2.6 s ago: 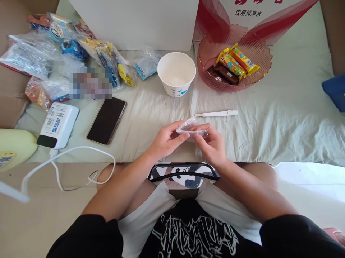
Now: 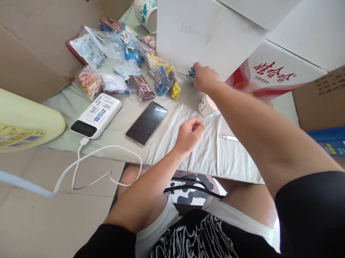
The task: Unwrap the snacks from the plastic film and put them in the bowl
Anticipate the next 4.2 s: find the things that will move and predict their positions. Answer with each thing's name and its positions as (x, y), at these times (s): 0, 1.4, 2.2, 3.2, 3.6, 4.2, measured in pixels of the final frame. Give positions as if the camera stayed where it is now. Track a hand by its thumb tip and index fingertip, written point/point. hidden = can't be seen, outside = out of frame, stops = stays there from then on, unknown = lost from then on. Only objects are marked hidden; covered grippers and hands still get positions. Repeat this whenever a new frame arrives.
light blue snack packets: hidden (210, 134) (211, 139) (203, 131) (206, 138) (211, 143)
clear plastic film sheet: hidden (208, 135) (209, 140) (202, 131) (205, 136) (217, 143)
white-handled craft knife: (229, 138) (233, 137) (218, 145) (237, 141) (236, 136) (241, 138)
left hand: (204, 127)/(201, 131) (211, 135)/(203, 124) (210, 136)/(205, 131) (199, 124)/(198, 122) (205, 131)/(201, 127) (211, 148)/(214, 142)

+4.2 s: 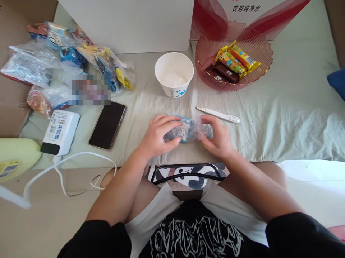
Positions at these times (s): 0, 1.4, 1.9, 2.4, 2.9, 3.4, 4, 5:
light blue snack packets: (182, 130) (179, 126) (179, 128) (178, 129) (177, 132) (176, 133) (182, 161) (210, 43)
clear plastic film sheet: (189, 130) (171, 127) (172, 128) (169, 135) (170, 134) (177, 134) (175, 142) (178, 142)
left hand: (180, 138)/(184, 128) (154, 118)/(153, 120) (150, 111)/(150, 115) (147, 109)/(148, 112) (152, 104)/(153, 111) (148, 98)/(151, 108) (150, 105)/(148, 110) (152, 107)/(150, 111)
right hand: (198, 132)/(196, 119) (200, 126)/(195, 121) (198, 125)/(192, 122) (192, 145)/(189, 144) (183, 138)/(177, 125) (185, 135)/(177, 124) (193, 157)/(184, 160) (220, 25)/(217, 36)

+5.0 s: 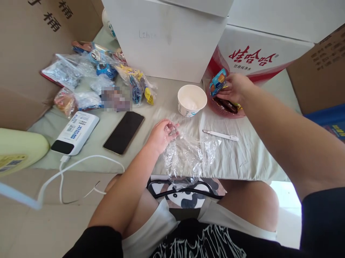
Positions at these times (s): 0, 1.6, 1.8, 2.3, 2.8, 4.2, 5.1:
clear plastic film sheet: (190, 154) (197, 145) (194, 143) (204, 152) (200, 148) (195, 164) (195, 144)
left hand: (171, 121)/(169, 125) (173, 121)/(170, 117) (167, 114)/(159, 108) (181, 145)/(177, 130) (170, 120)/(166, 126) (185, 125)/(187, 127) (191, 135)/(181, 120)
right hand: (226, 73)/(223, 79) (231, 131)/(235, 122) (236, 127)/(239, 121) (236, 136)/(239, 129) (239, 137)/(238, 141) (205, 157)/(196, 133) (213, 140)/(220, 125)

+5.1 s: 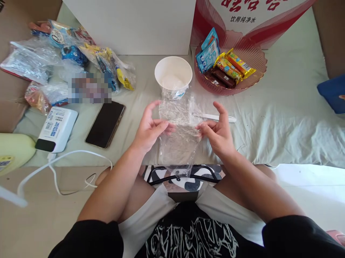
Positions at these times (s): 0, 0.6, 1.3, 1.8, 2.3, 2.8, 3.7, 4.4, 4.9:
clear plastic film sheet: (180, 131) (181, 129) (184, 142) (184, 131) (186, 138) (181, 127) (185, 132) (179, 128) (191, 141)
left hand: (172, 122)/(163, 105) (169, 135)/(170, 122) (168, 120)/(164, 128) (177, 127)/(171, 126) (169, 131)/(168, 135) (170, 142)/(169, 145) (172, 129)/(173, 127) (168, 124)/(171, 125) (181, 138)/(185, 137)
right hand: (198, 125)/(208, 106) (198, 133)/(199, 115) (205, 129)/(198, 123) (194, 126)/(196, 130) (205, 133)/(202, 136) (191, 138)/(191, 139) (199, 126)/(198, 116) (186, 145)/(181, 137) (193, 151)/(188, 137)

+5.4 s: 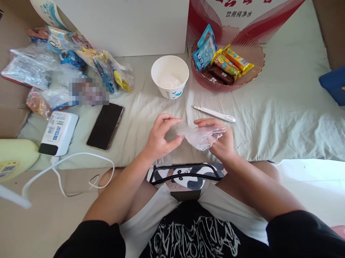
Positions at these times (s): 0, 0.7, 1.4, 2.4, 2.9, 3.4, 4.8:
clear plastic film sheet: (201, 136) (193, 140) (192, 123) (185, 130) (184, 138) (188, 134) hidden
left hand: (182, 135)/(181, 122) (185, 138)/(188, 129) (182, 131)/(180, 131) (184, 129)/(171, 133) (187, 134)/(174, 124) (187, 141)/(179, 122) (146, 127)/(148, 127)
right hand: (199, 130)/(196, 128) (192, 140)/(188, 135) (196, 130)/(195, 134) (188, 132)/(196, 121) (187, 138)/(191, 119) (188, 132)/(191, 125) (168, 88)/(169, 83)

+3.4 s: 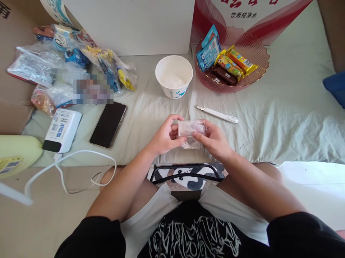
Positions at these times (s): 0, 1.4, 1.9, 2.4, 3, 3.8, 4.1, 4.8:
clear plastic film sheet: (190, 133) hidden hidden hidden (173, 81) stops
white-handled craft knife: (217, 114) (217, 114) (217, 114) (217, 114) (217, 114) (216, 112) (213, 107) (186, 122)
film-wrapped yellow snack packets: (125, 75) (125, 75) (122, 71) (146, 93) (180, 125) (174, 119) (163, 110) (174, 112)
left hand: (190, 141)/(182, 121) (150, 125)/(152, 125) (158, 116)/(155, 121) (136, 104)/(135, 106) (184, 136)/(187, 126) (179, 123)/(174, 117) (168, 115)/(163, 110) (177, 117)/(174, 114)
right hand: (191, 132)/(193, 125) (171, 87)/(172, 83) (121, 82)/(121, 64) unknown

